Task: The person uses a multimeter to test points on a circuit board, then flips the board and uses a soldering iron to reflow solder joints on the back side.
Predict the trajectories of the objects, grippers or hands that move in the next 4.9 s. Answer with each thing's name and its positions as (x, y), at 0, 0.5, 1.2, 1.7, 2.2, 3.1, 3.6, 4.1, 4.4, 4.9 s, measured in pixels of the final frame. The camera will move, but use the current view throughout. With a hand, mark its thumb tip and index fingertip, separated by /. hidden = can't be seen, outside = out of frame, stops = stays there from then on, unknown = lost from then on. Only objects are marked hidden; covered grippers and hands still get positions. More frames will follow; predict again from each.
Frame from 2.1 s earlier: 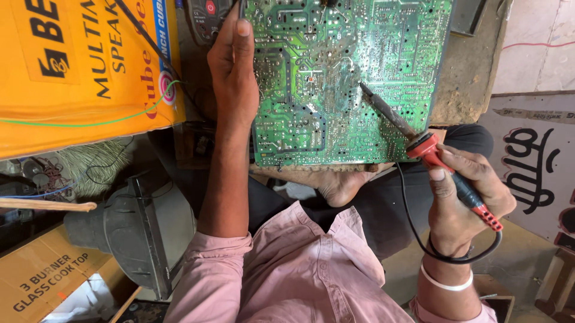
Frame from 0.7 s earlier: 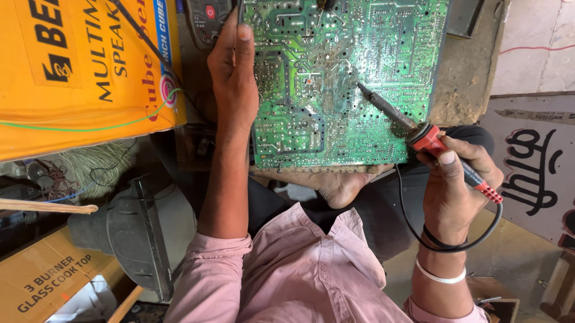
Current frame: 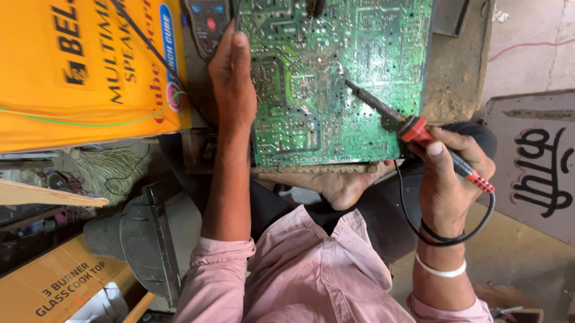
red and black soldering iron: (418, 134) (418, 140) (392, 146) (395, 155) (400, 149) (394, 146) (385, 145) (391, 147) stops
right hand: (436, 146)/(434, 135) (433, 153)/(434, 144) (390, 168)/(398, 153) (389, 173)/(402, 159) (398, 167)/(409, 151) (390, 164)/(400, 148) (383, 167)/(392, 151) (388, 171)/(400, 153) (389, 168)/(401, 150) (385, 170)/(398, 157)

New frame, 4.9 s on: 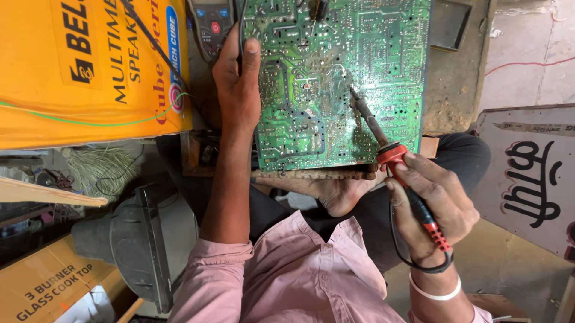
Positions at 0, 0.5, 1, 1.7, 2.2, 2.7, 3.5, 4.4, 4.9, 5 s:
red and black soldering iron: (394, 160) (398, 159) (427, 158) (398, 161) (398, 181) (385, 191) (405, 175) (381, 194) stops
left hand: (251, 48)/(252, 17) (254, 46)/(257, 22) (257, 45)/(253, 24) (260, 54)/(253, 30) (258, 51)/(257, 32) (253, 53)/(258, 37) (253, 53)/(261, 55) (251, 54)/(261, 49) (251, 51)/(258, 40) (251, 51)/(259, 43)
right hand: (389, 179)/(403, 166) (395, 180)/(410, 168) (436, 176)/(439, 162) (408, 181)/(413, 164) (407, 195)/(413, 182) (389, 210)/(399, 194) (408, 197)/(414, 177) (387, 218)/(386, 205) (383, 212)/(396, 195) (382, 215)/(394, 198)

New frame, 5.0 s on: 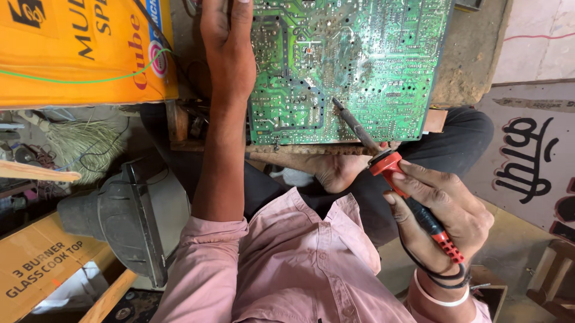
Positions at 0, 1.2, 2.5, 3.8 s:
left hand: outside (247, 6)/(256, 23) stops
right hand: (389, 190)/(403, 172) (387, 186)/(399, 175) (377, 194)/(391, 182) (385, 197)/(396, 187)

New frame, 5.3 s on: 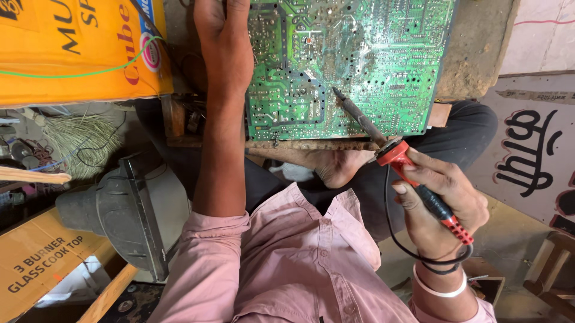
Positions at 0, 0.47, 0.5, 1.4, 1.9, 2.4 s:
red and black soldering iron: (397, 156) (398, 160) (399, 161) (403, 163) (452, 162) (440, 170)
left hand: outside outside/(247, 8) outside/(246, 9) outside outside/(243, 11) (230, 0)/(230, 8)
right hand: (390, 181)/(409, 169) (391, 184)/(410, 174) (393, 184)/(411, 172) (401, 184)/(421, 170) (470, 190)/(469, 165) (447, 190)/(455, 172)

